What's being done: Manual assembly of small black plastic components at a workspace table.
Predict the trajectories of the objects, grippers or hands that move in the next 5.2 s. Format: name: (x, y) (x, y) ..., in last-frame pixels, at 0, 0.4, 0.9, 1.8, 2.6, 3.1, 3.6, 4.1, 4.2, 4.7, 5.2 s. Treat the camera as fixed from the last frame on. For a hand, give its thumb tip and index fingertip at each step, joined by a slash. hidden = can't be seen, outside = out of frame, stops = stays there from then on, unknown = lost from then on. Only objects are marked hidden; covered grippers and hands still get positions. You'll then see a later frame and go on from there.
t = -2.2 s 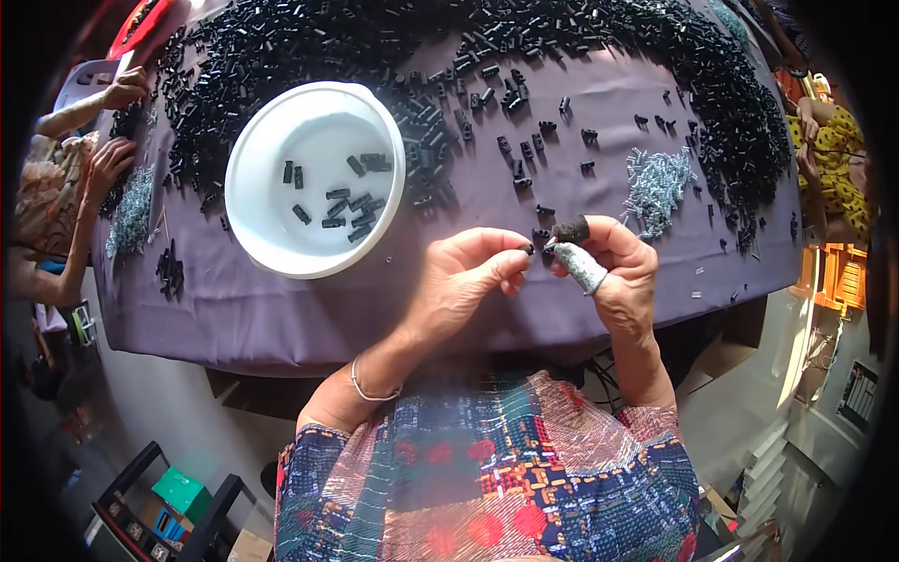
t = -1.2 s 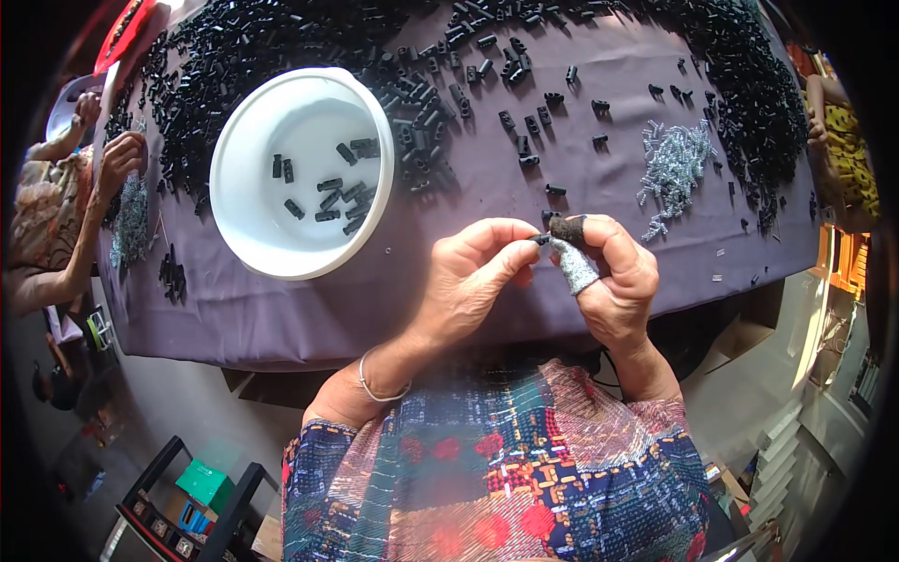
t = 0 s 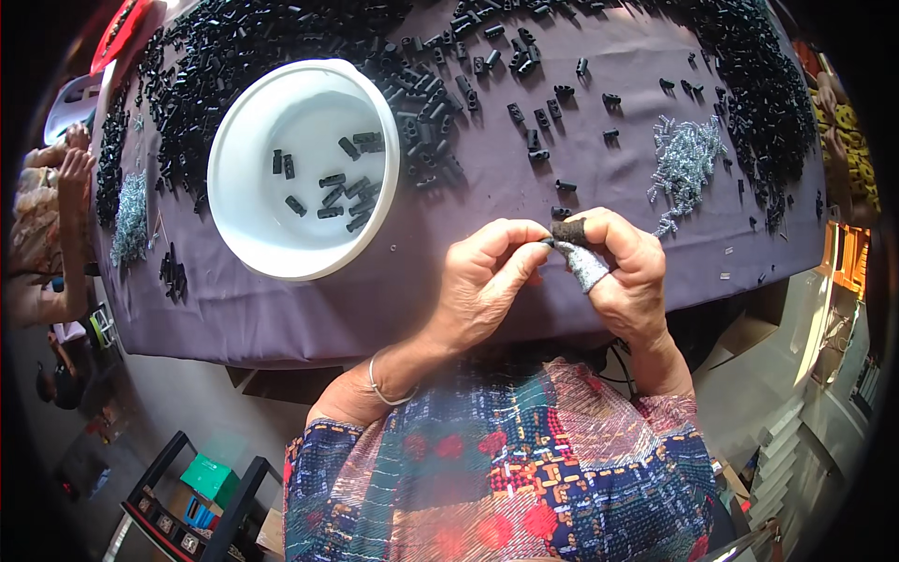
black plastic clip piece: (546, 242) (545, 232) (546, 219) (545, 228) (552, 251) (559, 250) (341, 167) hidden hidden hidden hidden
left hand: (540, 252)/(545, 238) (540, 238)/(547, 229) (533, 223)/(541, 217) (522, 219)/(536, 219) (542, 241)/(548, 251) (547, 250)/(549, 255) (343, 180)/(326, 166) (480, 291)/(479, 277) (450, 346)/(440, 356) unknown
right hand: (576, 249)/(571, 239) (569, 248)/(564, 226) (545, 255)/(568, 204) (548, 252)/(562, 213) (547, 257)/(563, 234) (541, 257)/(565, 238) (594, 239)/(609, 197) (600, 223)/(615, 190) (627, 271)/(647, 249) unknown

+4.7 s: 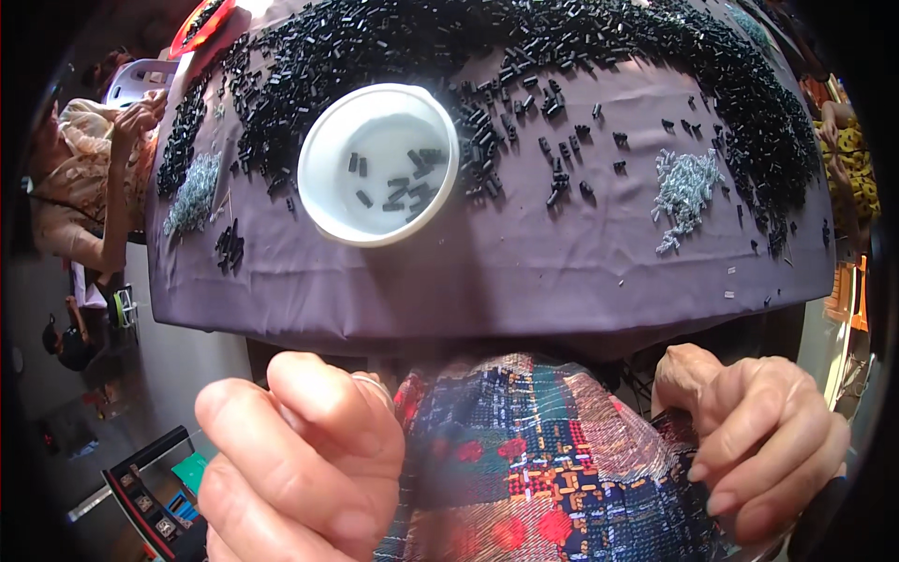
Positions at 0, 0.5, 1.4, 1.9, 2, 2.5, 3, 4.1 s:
handful of black plastic pieces: hidden hidden hidden hidden hidden hidden (661, 70) (611, 172)

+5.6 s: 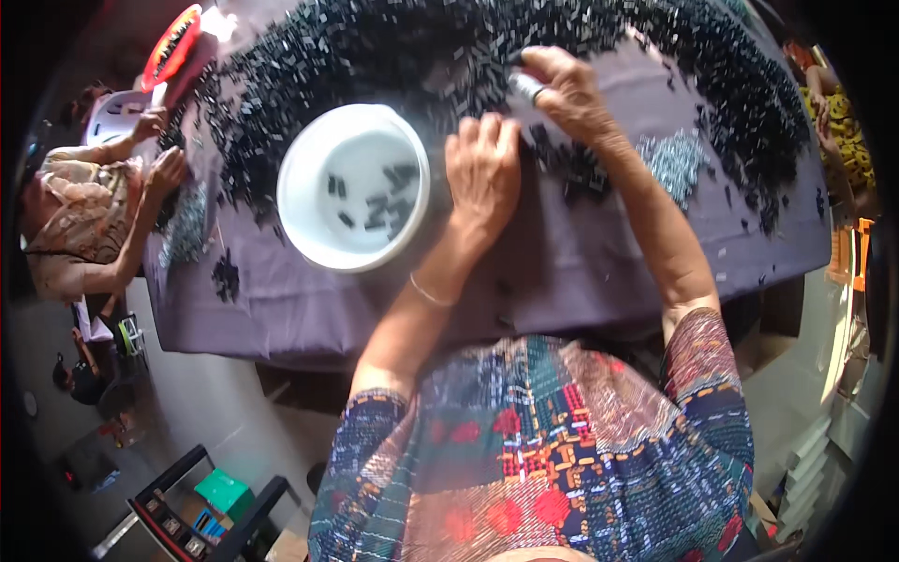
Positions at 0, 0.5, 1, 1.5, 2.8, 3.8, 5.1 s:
handful of black plastic pieces: (579, 169) (579, 169) (579, 169) (559, 147) (577, 159) stops
black plastic clip piece: hidden hidden hidden hidden hidden (525, 207) (506, 221)
left hand: (509, 142)/(512, 131) (519, 133)/(525, 123) (523, 175)/(534, 159) (498, 238)/(497, 213) (540, 221)/(543, 195) (526, 219)/(521, 202) (498, 223)/(496, 210)
right hand: (515, 78)/(517, 66) (513, 319)/(499, 292) (519, 311)/(516, 299) (562, 184)/(544, 162) (621, 211)/(619, 185) (583, 243)/(581, 218) (553, 242)/(554, 215)

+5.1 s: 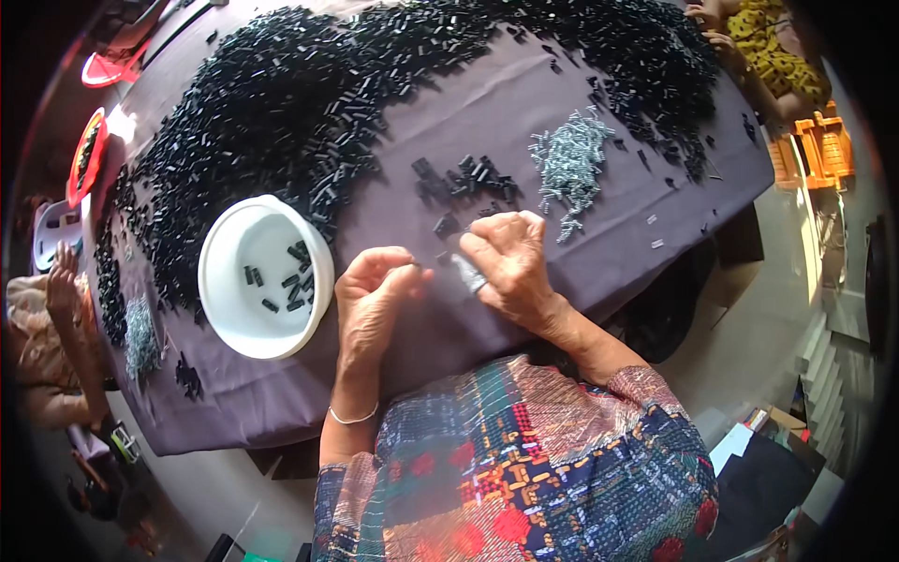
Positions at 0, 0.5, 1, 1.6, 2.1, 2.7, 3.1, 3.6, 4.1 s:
black plastic clip piece: (416, 264) (417, 255) (441, 259) (448, 275) (449, 281) (435, 287) (438, 283) (451, 285) (455, 286)
black plastic clip piece: hidden (446, 254) (446, 254) (446, 254) (446, 254) (446, 254) (454, 263) (455, 286) (453, 289)
left hand: (409, 269)/(404, 256) (404, 261)/(403, 252) (435, 269)/(431, 255) (444, 283)/(441, 270) (444, 291)/(443, 280) (428, 296)/(427, 284) (430, 292)/(432, 280) (446, 296)/(443, 282) (449, 298)/(445, 283)
right hand: (472, 268)/(464, 242) (547, 212)/(557, 202) (513, 259)/(514, 241) (489, 285)/(471, 263) (486, 295)/(467, 272) (477, 252)/(467, 235) (474, 269)/(463, 247) (493, 286)/(467, 269) (495, 289)/(471, 282)

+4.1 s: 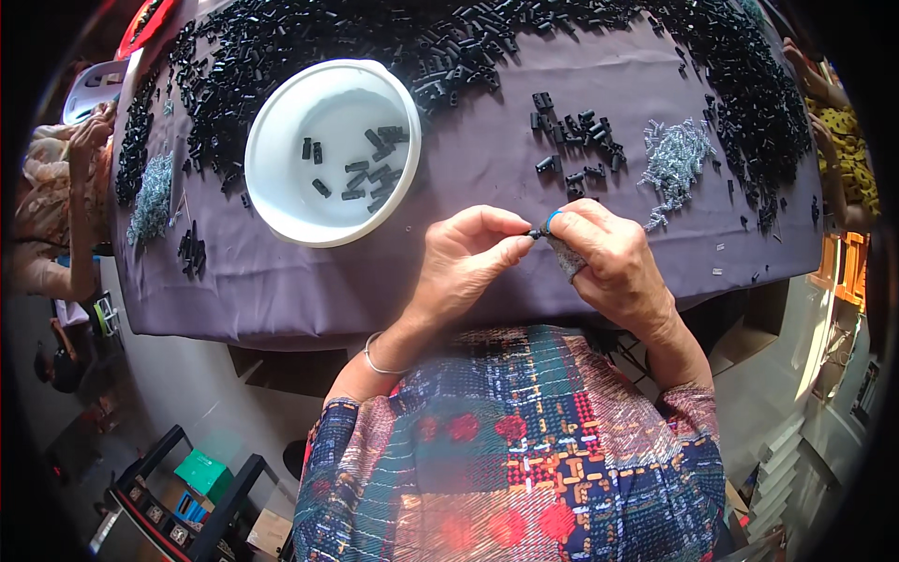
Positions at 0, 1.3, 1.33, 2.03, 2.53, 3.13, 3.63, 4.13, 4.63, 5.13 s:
black plastic clip piece: (534, 233) (526, 228) (525, 228) (523, 221) (518, 211) (530, 221) (540, 227) (533, 228) (536, 241) (536, 246)
left hand: (525, 243)/(523, 226) (521, 237)/(520, 228) (521, 236)/(519, 227) (516, 232)/(513, 221) (504, 217)/(501, 207) (512, 214)/(520, 215) (532, 218)/(537, 226) (519, 220)/(529, 227) (526, 230)/(534, 244) (531, 242)/(533, 248)
right hand: (575, 250)/(560, 234) (563, 247)/(554, 234) (563, 245)/(554, 234) (549, 238)/(537, 216) (524, 249)/(538, 195) (528, 252)/(542, 204) (526, 252)/(543, 203) (525, 249)/(542, 208) (521, 256)/(543, 221) (522, 253)/(540, 234)

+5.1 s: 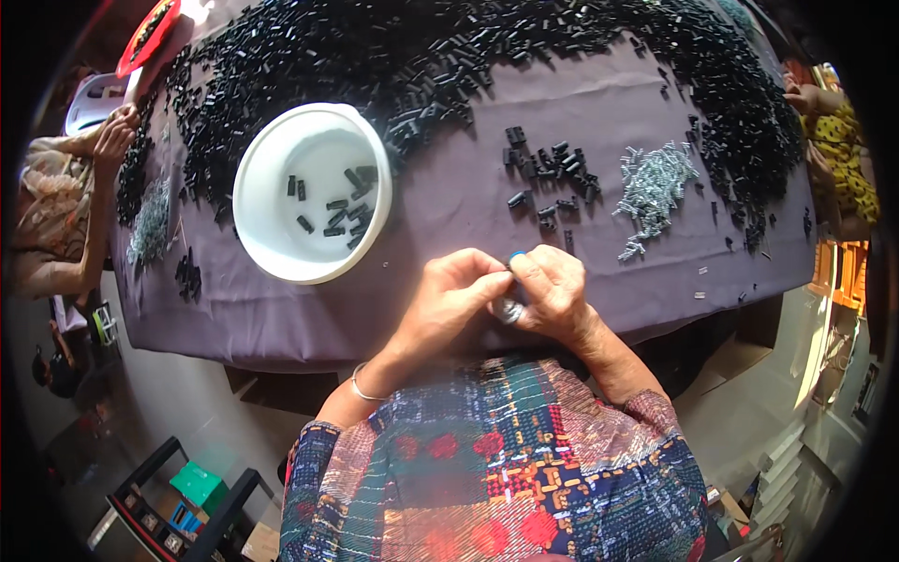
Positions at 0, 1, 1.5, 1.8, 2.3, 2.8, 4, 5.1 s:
black plastic clip piece: hidden (497, 210) (495, 222) (497, 250) (503, 260) (496, 262) (511, 276) (509, 273)
left hand: (504, 274)/(507, 279) (484, 231)/(480, 203) (486, 232)/(486, 213) (490, 259)/(492, 246) (497, 270)/(498, 254) (489, 271)/(491, 256) (504, 286)/(507, 268) (498, 279)/(505, 270)
right hand: (497, 284)/(514, 266) (557, 180)/(553, 152) (624, 217)/(630, 196) (630, 239)/(632, 219) (612, 219)/(616, 205) (612, 235)/(620, 217) (535, 290)/(530, 266) (577, 158)/(579, 140)

